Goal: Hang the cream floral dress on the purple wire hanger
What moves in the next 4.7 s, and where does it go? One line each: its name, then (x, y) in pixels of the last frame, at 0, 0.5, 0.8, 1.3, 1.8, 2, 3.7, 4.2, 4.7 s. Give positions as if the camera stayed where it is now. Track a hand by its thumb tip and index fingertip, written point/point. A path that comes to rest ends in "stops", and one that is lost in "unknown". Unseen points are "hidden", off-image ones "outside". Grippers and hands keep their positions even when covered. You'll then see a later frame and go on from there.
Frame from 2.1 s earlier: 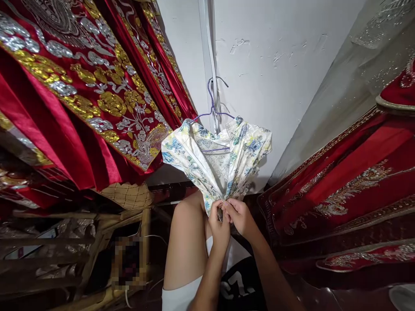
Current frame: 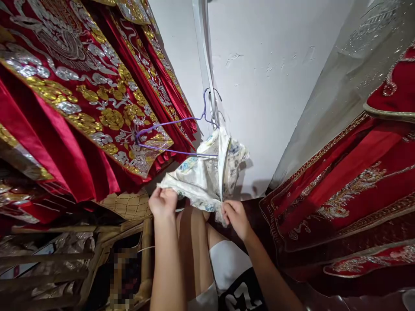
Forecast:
cream floral dress: (209, 175) (234, 193) (234, 218) (226, 209) (209, 187) (210, 182) (231, 155) (174, 238) (226, 171)
purple wire hanger: (195, 136) (195, 136) (195, 136) (195, 136) (195, 136) (195, 136) (196, 106) (171, 200) (230, 117)
left hand: (159, 180)/(162, 179) (231, 190)/(233, 194) (228, 193)/(232, 178) (213, 207)/(209, 216) (179, 189)/(178, 190) (179, 178)/(180, 180) (174, 142)/(172, 141) (192, 154)/(192, 167) (194, 172)/(203, 169)
right hand: (222, 202)/(225, 213) (243, 187)/(226, 192) (243, 193)/(220, 203) (230, 191)/(236, 189) (228, 151)/(224, 152) (237, 151)/(242, 157) (288, 85)/(250, 93) (217, 191)/(206, 159) (250, 142)/(260, 117)

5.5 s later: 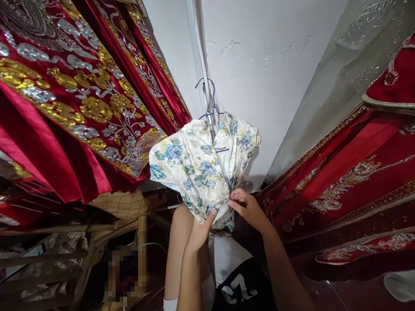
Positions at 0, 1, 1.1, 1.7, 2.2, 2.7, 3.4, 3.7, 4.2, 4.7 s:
cream floral dress: (204, 171) (202, 174) (202, 174) (222, 169) (224, 167) (211, 161) (220, 199) (212, 199) (219, 189) (216, 179)
left hand: (216, 209)/(207, 195) (202, 219)/(192, 203) (198, 215)/(185, 201) (223, 208)/(222, 214) (214, 163)/(209, 148) (151, 130)/(156, 137) (211, 161)/(213, 167) (205, 153)/(206, 156) (202, 202)/(197, 209) (173, 158)/(174, 162)
right hand: (228, 202)/(230, 202) (225, 204)/(228, 213) (227, 202)/(230, 214) (224, 188)/(224, 194) (224, 135)/(225, 144) (223, 165)/(227, 170) (223, 170)/(222, 183) (214, 184)/(211, 186) (222, 141)/(218, 139) (246, 151)/(251, 153)

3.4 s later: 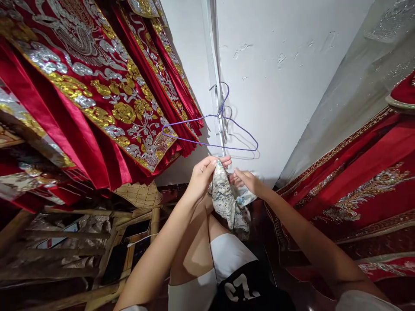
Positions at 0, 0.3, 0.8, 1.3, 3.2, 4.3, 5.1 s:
cream floral dress: (227, 197) (218, 197) (226, 188) (224, 178) (213, 221) (220, 184) (223, 168)
purple wire hanger: (213, 132) (213, 132) (213, 132) (213, 132) hidden (225, 129) (202, 130)
left hand: (219, 160)/(221, 166) (214, 152)/(215, 155) (209, 199)/(205, 205) (185, 156)/(185, 160) unknown
right hand: (231, 170)/(230, 183) (220, 182)/(218, 184) (232, 141)/(229, 139) (256, 152)/(261, 155) (255, 288)/(219, 185) (242, 203)/(231, 215) (229, 206)/(230, 222)

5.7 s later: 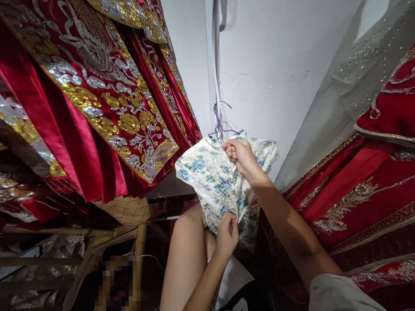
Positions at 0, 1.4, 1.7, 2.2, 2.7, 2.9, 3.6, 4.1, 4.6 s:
cream floral dress: (224, 181) (229, 192) (231, 215) (224, 207) (218, 190) (223, 187) (227, 197) (226, 180) (225, 184)
purple wire hanger: (220, 132) (220, 132) (220, 132) (220, 132) (220, 132) (220, 132) (237, 147) (220, 128) (217, 130)
left hand: (235, 218)/(237, 224) (199, 178)/(200, 184) (231, 192)/(232, 196) (213, 201)/(202, 212) (185, 181)/(182, 185) (187, 176)/(185, 181) (197, 147)/(203, 143) unknown
right hand: (226, 140)/(225, 147) (225, 213)/(235, 226) (227, 173)/(221, 194) (233, 172)/(223, 167) (243, 164)/(240, 166) (251, 165)/(246, 164) (248, 172)/(239, 169) (263, 144)/(263, 148) unknown

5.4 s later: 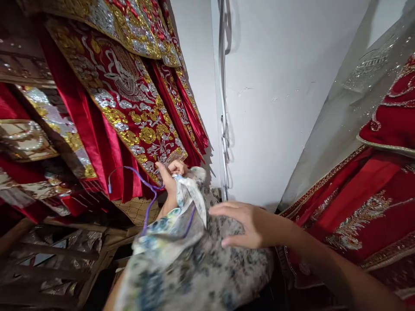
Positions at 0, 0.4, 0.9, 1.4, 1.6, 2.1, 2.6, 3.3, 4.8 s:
cream floral dress: (198, 255) (191, 231) (211, 183) (220, 192) (222, 190) (234, 181) (231, 183) (235, 188) (231, 179)
purple wire hanger: (159, 203) (203, 191) (218, 153) (226, 152) stops
left hand: (166, 158)/(185, 176) (219, 182)/(224, 174) (214, 198)/(208, 189) (221, 222)/(218, 213) (222, 226)/(217, 215) (236, 223)/(236, 213) (241, 220)/(243, 225) (228, 155)/(228, 159) (180, 167)/(180, 178)
right hand: (222, 243)/(208, 216) (243, 198)/(238, 173) (241, 176)/(241, 148) (233, 214)/(231, 226) (234, 215)/(236, 229) (241, 216)/(240, 231) (240, 170)/(247, 178) (231, 162)/(233, 171) (240, 184)/(240, 193)

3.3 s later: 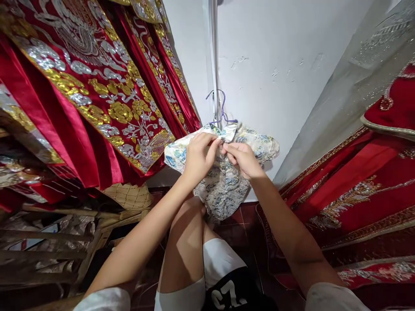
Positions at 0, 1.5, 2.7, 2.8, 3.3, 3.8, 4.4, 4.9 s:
cream floral dress: (224, 173) (221, 164) (220, 210) (225, 207) (223, 194) (216, 187) (218, 180) (238, 177)
purple wire hanger: (224, 121) (224, 121) (224, 121) (224, 121) (224, 121) (224, 121) (228, 137) (223, 127)
left hand: (217, 138)/(218, 142) (167, 151)/(167, 162) (218, 194)/(222, 181) (215, 194)/(215, 174) (212, 206)/(203, 214) (187, 183)/(180, 187) (192, 140)/(195, 137) (180, 140)/(181, 142)
right hand: (220, 145)/(222, 156) (230, 169)/(230, 178) (212, 187)/(205, 186) (219, 188)/(212, 180) (228, 144)/(225, 138) (240, 156)/(237, 154) (244, 166)/(249, 141) (264, 137)/(261, 142)

